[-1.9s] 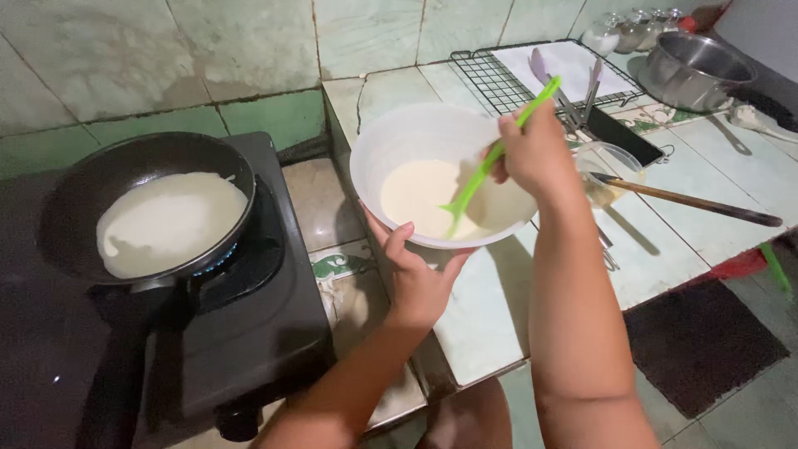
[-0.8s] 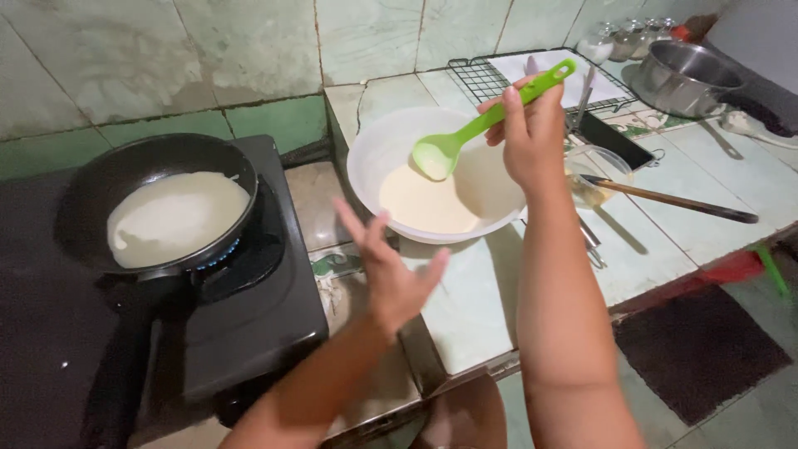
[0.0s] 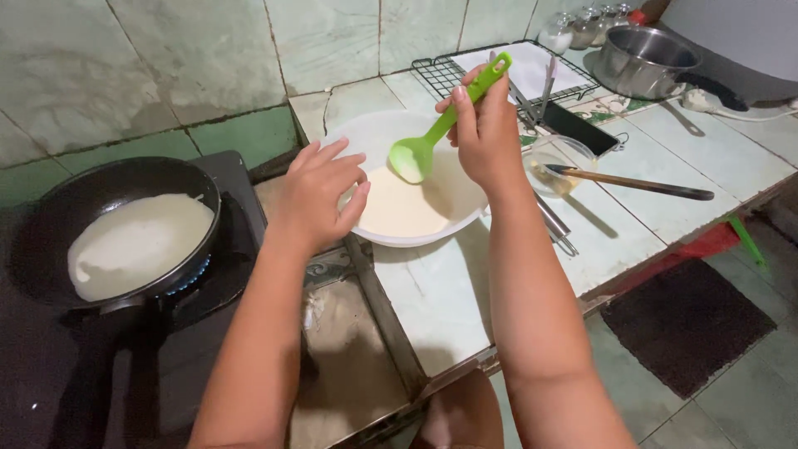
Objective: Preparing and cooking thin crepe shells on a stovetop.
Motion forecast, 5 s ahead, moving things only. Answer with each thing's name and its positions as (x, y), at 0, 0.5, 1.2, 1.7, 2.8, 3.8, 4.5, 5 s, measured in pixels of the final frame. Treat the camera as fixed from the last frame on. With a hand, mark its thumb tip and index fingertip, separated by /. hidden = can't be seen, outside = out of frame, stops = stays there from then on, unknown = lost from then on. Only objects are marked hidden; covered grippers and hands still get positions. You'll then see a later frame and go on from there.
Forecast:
green plastic ladle: (446, 120) (426, 129) (456, 130) (460, 144) (404, 146) (428, 137) (397, 156) (423, 136)
left hand: (363, 187)/(359, 184) (355, 211)/(370, 188) (350, 211)/(369, 190) (350, 208)/(368, 183) (352, 210)/(357, 156) (357, 210)/(339, 154) (335, 202)/(325, 159) (358, 218)/(342, 180)
right hand: (459, 89)/(467, 81) (438, 104)/(445, 99) (468, 97)/(478, 89) (467, 116)/(470, 112) (387, 143)/(400, 125) (416, 121)/(431, 107) (403, 144)/(408, 132) (414, 124)/(427, 108)

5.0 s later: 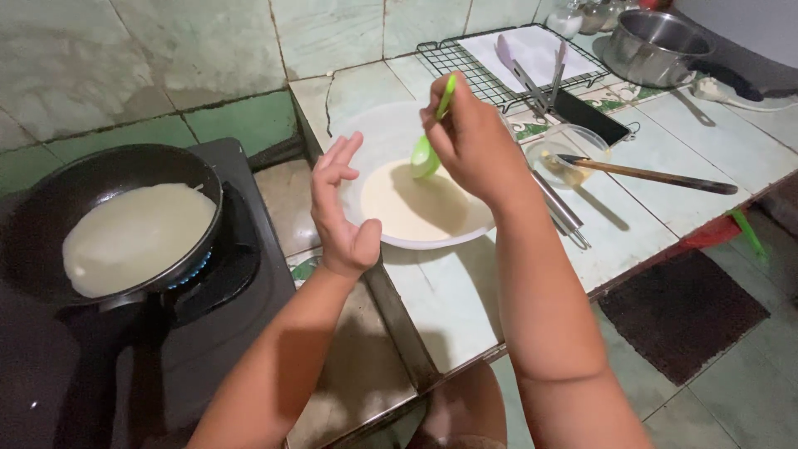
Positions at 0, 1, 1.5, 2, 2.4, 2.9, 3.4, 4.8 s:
green plastic ladle: (435, 128) (428, 128) (416, 148) (416, 133) (427, 148) (411, 139) (446, 127) (418, 159)
left hand: (367, 214)/(351, 174) (377, 217)/(332, 178) (338, 194)/(308, 139) (356, 212)/(318, 154) (335, 180)/(309, 139) (363, 218)/(330, 165) (334, 187)/(305, 140) (356, 218)/(324, 170)
right hand: (426, 116)/(440, 99) (428, 115)/(436, 104) (427, 134)/(432, 122) (420, 120)/(425, 110) (434, 127)/(440, 113) (414, 130)/(419, 118) (452, 103)/(459, 91) (424, 149)/(428, 139)

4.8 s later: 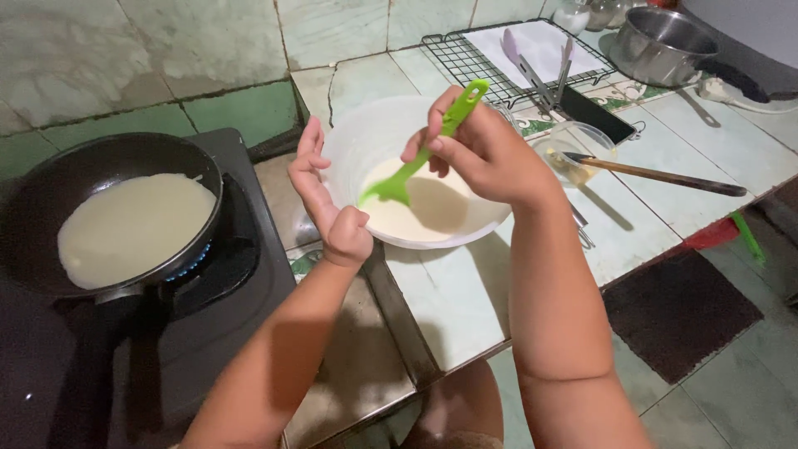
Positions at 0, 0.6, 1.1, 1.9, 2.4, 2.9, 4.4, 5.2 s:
green plastic ladle: (424, 152) (478, 124) (490, 141) (485, 122) (467, 128) (438, 122) (492, 92) (473, 127)
left hand: (359, 211)/(328, 161) (353, 197)/(346, 166) (367, 195)/(361, 167) (370, 202)/(376, 170) (368, 196)/(378, 186) (369, 195)/(373, 195) (369, 191)/(370, 192) (372, 187)/(374, 176)
right hand: (431, 142)/(435, 132) (491, 89)/(504, 75) (503, 98)/(512, 84) (497, 85)/(514, 72) (485, 91)/(499, 70) (451, 105)/(469, 96) (535, 62)/(548, 61) (501, 81)/(506, 80)

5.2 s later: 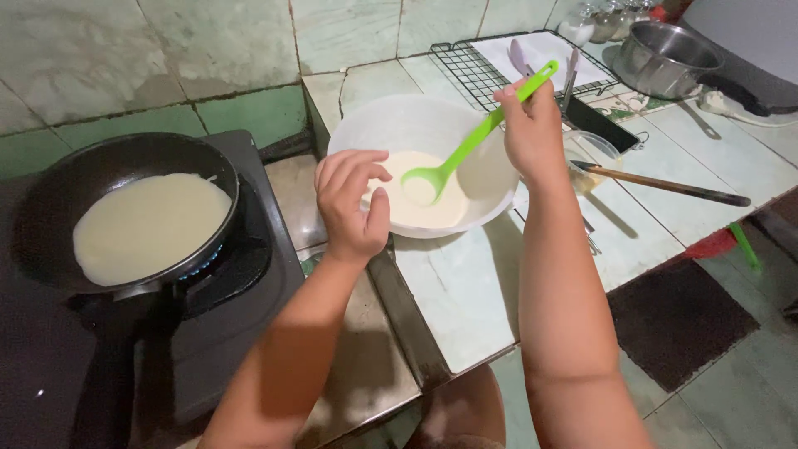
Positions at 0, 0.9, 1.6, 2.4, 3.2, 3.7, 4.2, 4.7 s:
green plastic ladle: (479, 133) (462, 144) (461, 142) (462, 155) (450, 161) stops
left hand: (381, 190)/(383, 179) (399, 199)/(418, 167) (401, 194)/(421, 185) (386, 198)/(402, 196) (381, 194)/(398, 176) (382, 193)/(398, 180) (383, 193)/(396, 173) (382, 192)/(395, 172)
right hand: (508, 89)/(512, 88) (484, 111)/(499, 116) (482, 111)/(499, 114) (482, 119)/(500, 122) (473, 127)/(496, 128) (473, 128)/(496, 132) (473, 132)/(498, 131) (476, 131)/(494, 145)

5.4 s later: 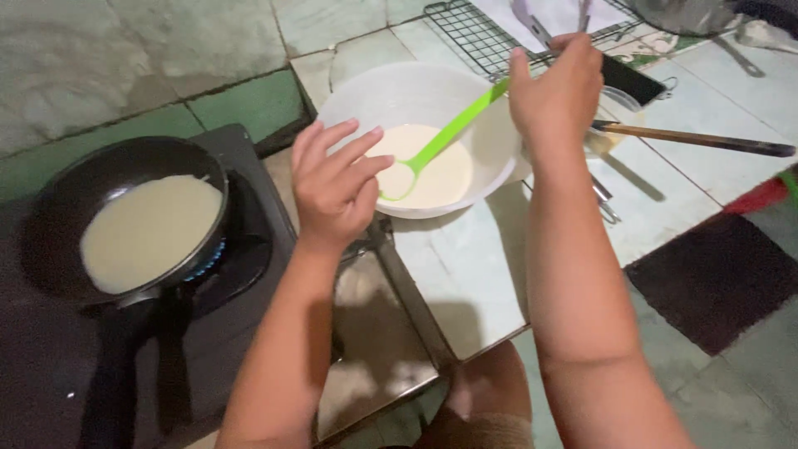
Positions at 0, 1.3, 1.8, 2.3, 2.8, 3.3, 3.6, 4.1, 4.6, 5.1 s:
left hand: (368, 173)/(386, 162) outside outside outside outside outside outside outside outside outside

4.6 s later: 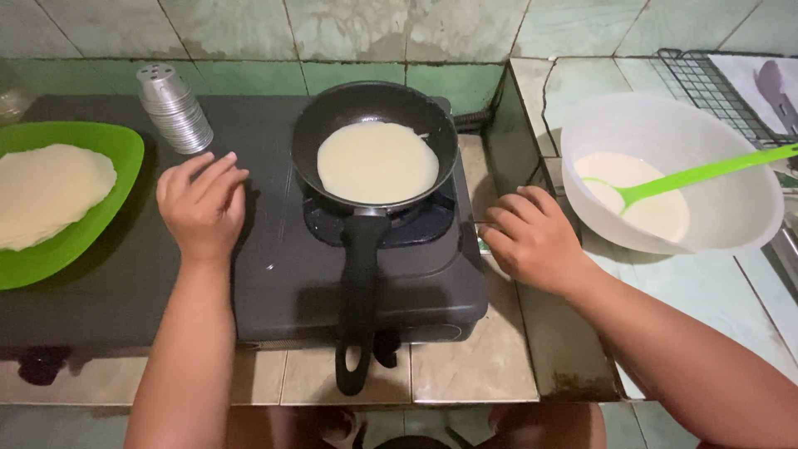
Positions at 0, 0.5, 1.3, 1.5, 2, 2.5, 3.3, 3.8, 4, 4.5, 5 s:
left hand: (237, 176)/(237, 175) (233, 178)/(236, 177) (222, 191)/(229, 178) (215, 190)/(229, 175) (212, 189)/(226, 179) (218, 188)/(229, 185) (230, 190)/(234, 188) stops
right hand: (494, 237)/(484, 228) (501, 243)/(490, 230) (492, 242)/(487, 232) (496, 242)/(490, 234) (499, 248)/(490, 235) (499, 242)/(497, 232) stops

